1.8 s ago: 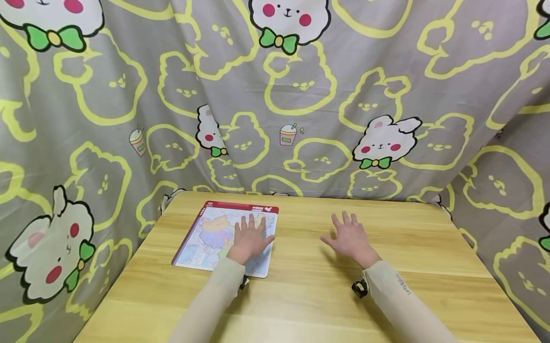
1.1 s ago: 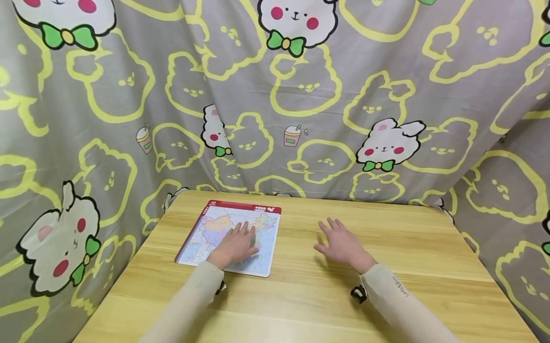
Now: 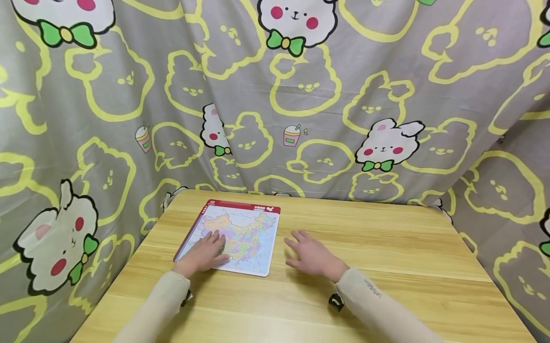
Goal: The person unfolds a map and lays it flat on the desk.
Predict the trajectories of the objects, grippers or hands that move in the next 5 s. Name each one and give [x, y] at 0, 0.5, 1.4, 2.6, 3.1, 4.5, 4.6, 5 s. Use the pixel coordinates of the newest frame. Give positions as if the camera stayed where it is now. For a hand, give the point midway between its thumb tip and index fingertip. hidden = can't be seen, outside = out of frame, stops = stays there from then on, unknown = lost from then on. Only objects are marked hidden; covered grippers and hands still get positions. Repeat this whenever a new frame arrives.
folded map with red border: [229, 235] [229, 235] [229, 236] [230, 235] [234, 236] [254, 238] [255, 238] [261, 239]
left hand: [225, 248] [214, 250] [205, 254] [204, 256] [207, 258] [225, 260] [226, 260] [232, 261]
right hand: [286, 252] [278, 256] [258, 267] [248, 271] unknown

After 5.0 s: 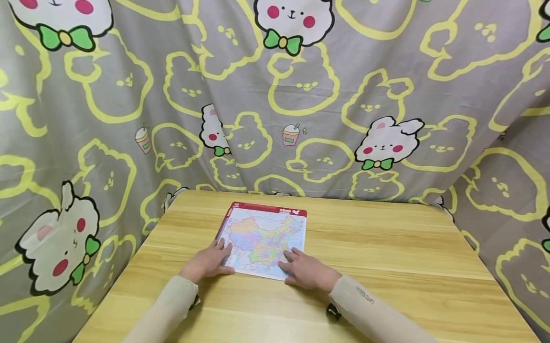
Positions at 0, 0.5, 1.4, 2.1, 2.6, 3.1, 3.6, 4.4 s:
folded map with red border: [260, 238] [268, 239] [281, 239] [291, 239] [297, 239] [301, 239] [304, 238] [305, 239]
left hand: [232, 260] [240, 262] [252, 264] [263, 265] [271, 264] unknown
right hand: [281, 276] [290, 277] [305, 276] [316, 274] [324, 273] unknown

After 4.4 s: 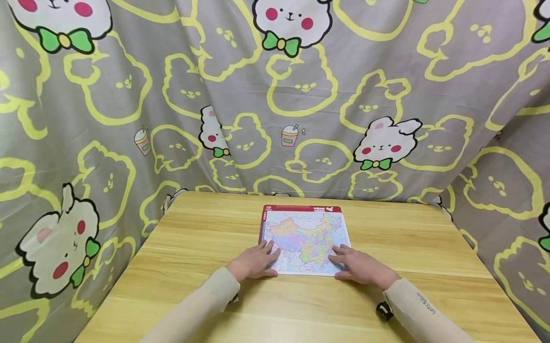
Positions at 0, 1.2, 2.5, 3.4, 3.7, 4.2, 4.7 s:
folded map with red border: [305, 239] [303, 241] [298, 243] [295, 243] [294, 244] stops
left hand: [280, 265] [286, 277] unknown

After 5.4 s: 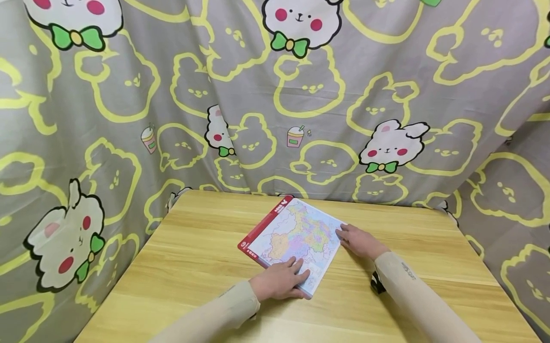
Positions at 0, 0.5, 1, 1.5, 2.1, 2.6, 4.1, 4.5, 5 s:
left hand: [309, 288] [311, 287] [311, 286] [307, 281] [278, 263] [267, 257] [265, 260] [267, 262] [269, 265]
right hand: [340, 238] [338, 236] [336, 234] [336, 239] [326, 258] [315, 276] [308, 286] [311, 283] [314, 282]

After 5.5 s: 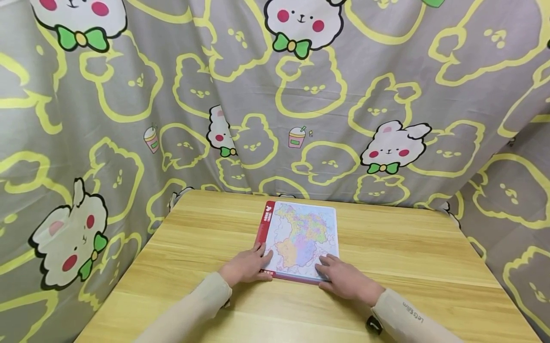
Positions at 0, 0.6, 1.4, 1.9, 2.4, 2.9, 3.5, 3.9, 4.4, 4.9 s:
right hand: [318, 278] [321, 273] [323, 268] [323, 265] [323, 264] [323, 264] [318, 263] [305, 262] [288, 263] [282, 264]

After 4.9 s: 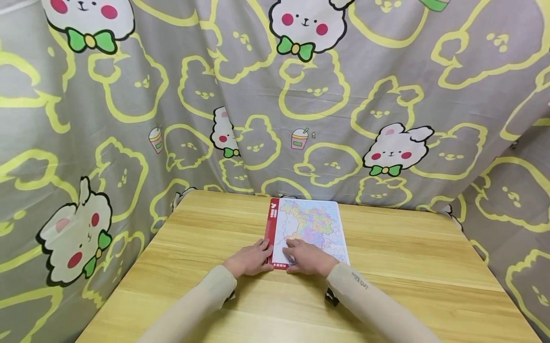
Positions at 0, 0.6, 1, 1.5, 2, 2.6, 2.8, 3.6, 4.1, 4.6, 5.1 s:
right hand: [284, 264] [286, 265] [285, 265] [288, 264] [292, 255] [301, 245] [305, 243] [320, 234] [323, 233] [326, 233] [330, 233]

